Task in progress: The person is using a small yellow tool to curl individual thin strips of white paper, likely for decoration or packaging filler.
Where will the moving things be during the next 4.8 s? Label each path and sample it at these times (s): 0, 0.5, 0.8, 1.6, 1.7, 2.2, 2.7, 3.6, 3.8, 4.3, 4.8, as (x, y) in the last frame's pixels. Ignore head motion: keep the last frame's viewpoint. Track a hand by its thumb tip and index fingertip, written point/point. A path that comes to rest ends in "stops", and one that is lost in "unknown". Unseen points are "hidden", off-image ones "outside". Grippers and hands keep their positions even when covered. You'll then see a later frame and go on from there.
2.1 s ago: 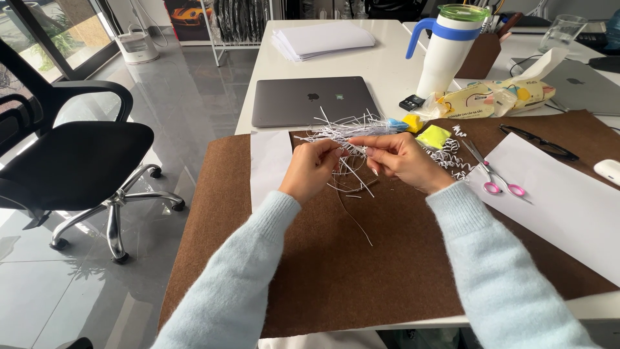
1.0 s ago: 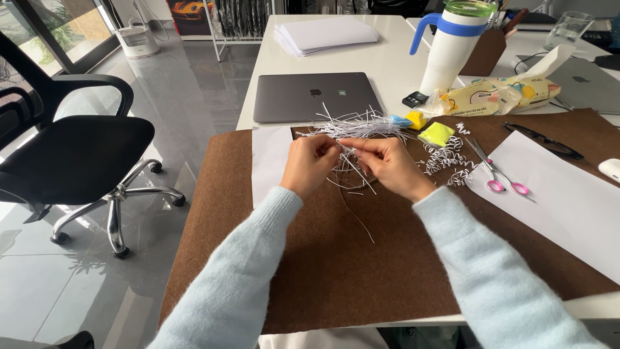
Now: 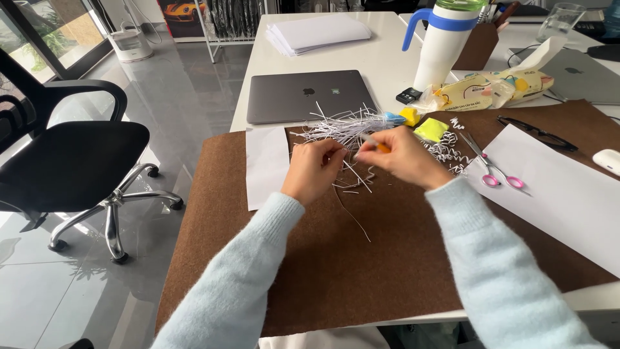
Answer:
yellow curling tool with white tip: (387, 150) (391, 155) (371, 163) (383, 175) (377, 174) (411, 152) (369, 177) (372, 175) (377, 171) (387, 162) (376, 173)
thin white paper strip: (356, 174) (356, 174) (342, 162) (335, 145) (342, 141) (360, 132) (339, 146) (339, 146) (342, 143) (349, 137) (341, 147)
left hand: (341, 155)/(346, 152) (324, 153)/(328, 148) (337, 156)/(349, 147) (327, 141)/(327, 149) (333, 143)/(332, 152) (330, 142)/(329, 151) (334, 143)/(333, 150) (330, 140)/(333, 148) (333, 143)/(334, 150) (329, 144)/(332, 150) (333, 143)/(337, 149)
right hand: (360, 161)/(358, 159) (362, 165)/(371, 162) (351, 173)/(359, 173) (359, 151)/(344, 147) (356, 147)/(341, 136) (402, 123)/(398, 109) (348, 151)/(335, 137) (349, 153)/(336, 131) (358, 145)/(343, 127) (374, 139)/(366, 120) (354, 153)/(339, 133)

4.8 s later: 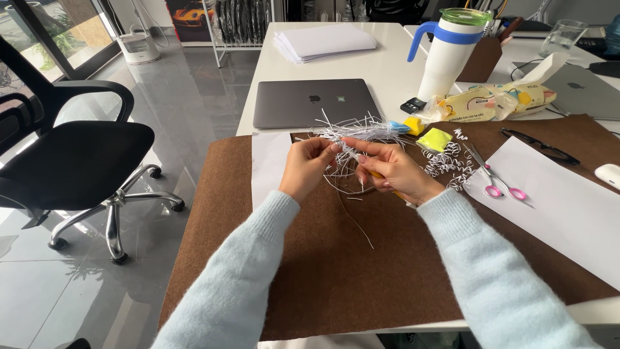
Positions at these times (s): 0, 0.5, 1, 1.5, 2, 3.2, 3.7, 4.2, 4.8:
yellow curling tool with white tip: (380, 177) (380, 179) (399, 169) (384, 177) (381, 177) (388, 171) (387, 171) (394, 165) (389, 167)
right hand: (359, 158)/(345, 137) (358, 158)/(343, 142) (384, 154)/(376, 134) (364, 159)/(346, 141) (361, 159)/(345, 142) (367, 159)/(348, 141) (366, 156)/(349, 139) (373, 151)/(360, 124) (371, 161)/(350, 142)

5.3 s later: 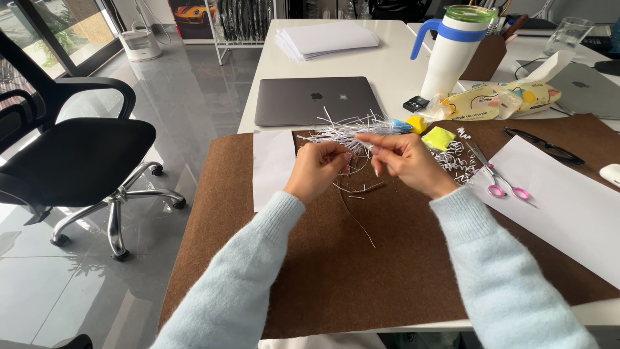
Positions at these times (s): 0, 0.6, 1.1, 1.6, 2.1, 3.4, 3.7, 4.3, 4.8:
yellow curling tool with white tip: (396, 163) (497, 168) (537, 148) (409, 174) (396, 163) (385, 178) (390, 173) (412, 155) (391, 178)
thin white paper strip: hidden hidden hidden hidden (356, 155) (347, 154) (358, 149) (366, 148) (357, 159)
left hand: (345, 157)/(352, 157) (339, 153)/(343, 157) (335, 152)/(339, 158) (332, 156)/(337, 153) (346, 164)/(351, 156) (342, 151)/(346, 157) (349, 161)/(350, 167) stops
right hand: (375, 150)/(355, 137) (490, 170)/(480, 140) (520, 163)/(533, 129) (393, 170)/(387, 148) (383, 157)/(364, 148) (365, 163)/(350, 153) (371, 146)/(359, 133) (398, 144)/(394, 124) (367, 165)/(348, 143)

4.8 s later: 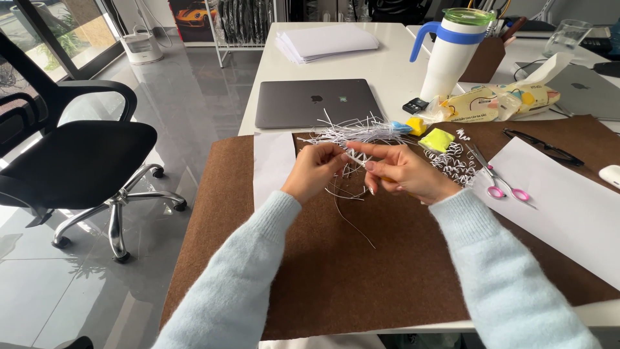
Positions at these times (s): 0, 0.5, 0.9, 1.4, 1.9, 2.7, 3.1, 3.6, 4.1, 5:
yellow curling tool with white tip: (389, 177) (398, 167) (385, 176) (393, 161) (391, 170) (385, 173) (427, 158) (389, 170) (393, 175) (402, 163)
thin white paper strip: (356, 159) (357, 157) (354, 153) (358, 147) (356, 156) (355, 158) (363, 156) (358, 158) (358, 158) (356, 164)
right hand: (366, 164)/(347, 143) (380, 149)/(365, 125) (366, 158)/(352, 138) (380, 146)/(365, 129) (372, 160)/(354, 140) (367, 163)/(349, 146) (408, 149)/(403, 130) (371, 163)/(352, 142) (370, 156)/(354, 134) (386, 158)/(367, 136)

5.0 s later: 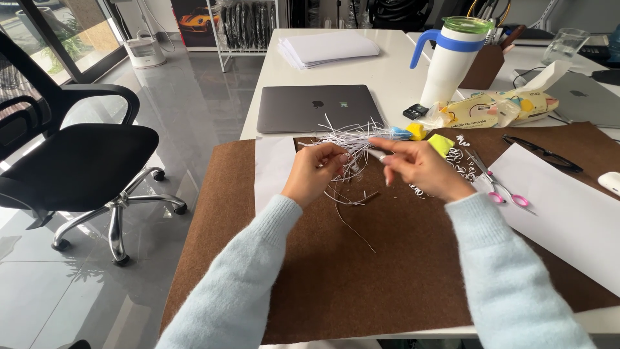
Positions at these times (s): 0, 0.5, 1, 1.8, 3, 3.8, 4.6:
yellow curling tool with white tip: (403, 168) (392, 171) (401, 160) (391, 176) (415, 172) (410, 172) (395, 185)
thin white paper strip: (344, 203) (344, 203) (344, 203) (344, 203) (344, 203) (352, 174) (351, 167)
left hand: (345, 158)/(349, 158) (347, 163)/(352, 163) (343, 164)/(349, 166) (347, 165)/(353, 165) (332, 162)/(335, 161) (344, 171)/(348, 172) (344, 161)/(346, 167)
right hand: (387, 163)/(368, 141) (376, 161)/(357, 147) (387, 148)/(373, 130) (375, 171)/(353, 157) (407, 170)/(391, 154) (398, 165)/(379, 152) (376, 171)/(357, 158)

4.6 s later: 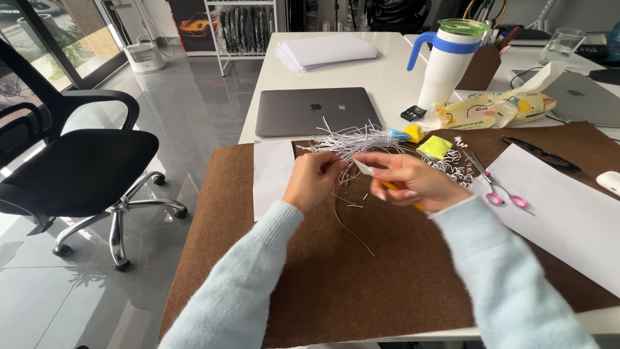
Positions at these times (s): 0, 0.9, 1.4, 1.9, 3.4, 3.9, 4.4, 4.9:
yellow curling tool with white tip: (392, 187) (387, 185) (376, 189) (420, 167) (417, 168) (387, 181) stops
thin white paper strip: (349, 170) (348, 166) (347, 159) (361, 152) (361, 170) (357, 167) (361, 168) (356, 170)
right hand: (373, 174)/(354, 160) (368, 177)/(355, 159) (360, 167)/(348, 153) (402, 158)/(402, 139) (400, 160)/(392, 140) (369, 174)/(350, 154) (372, 167)/(355, 148) (371, 162)/(355, 144)

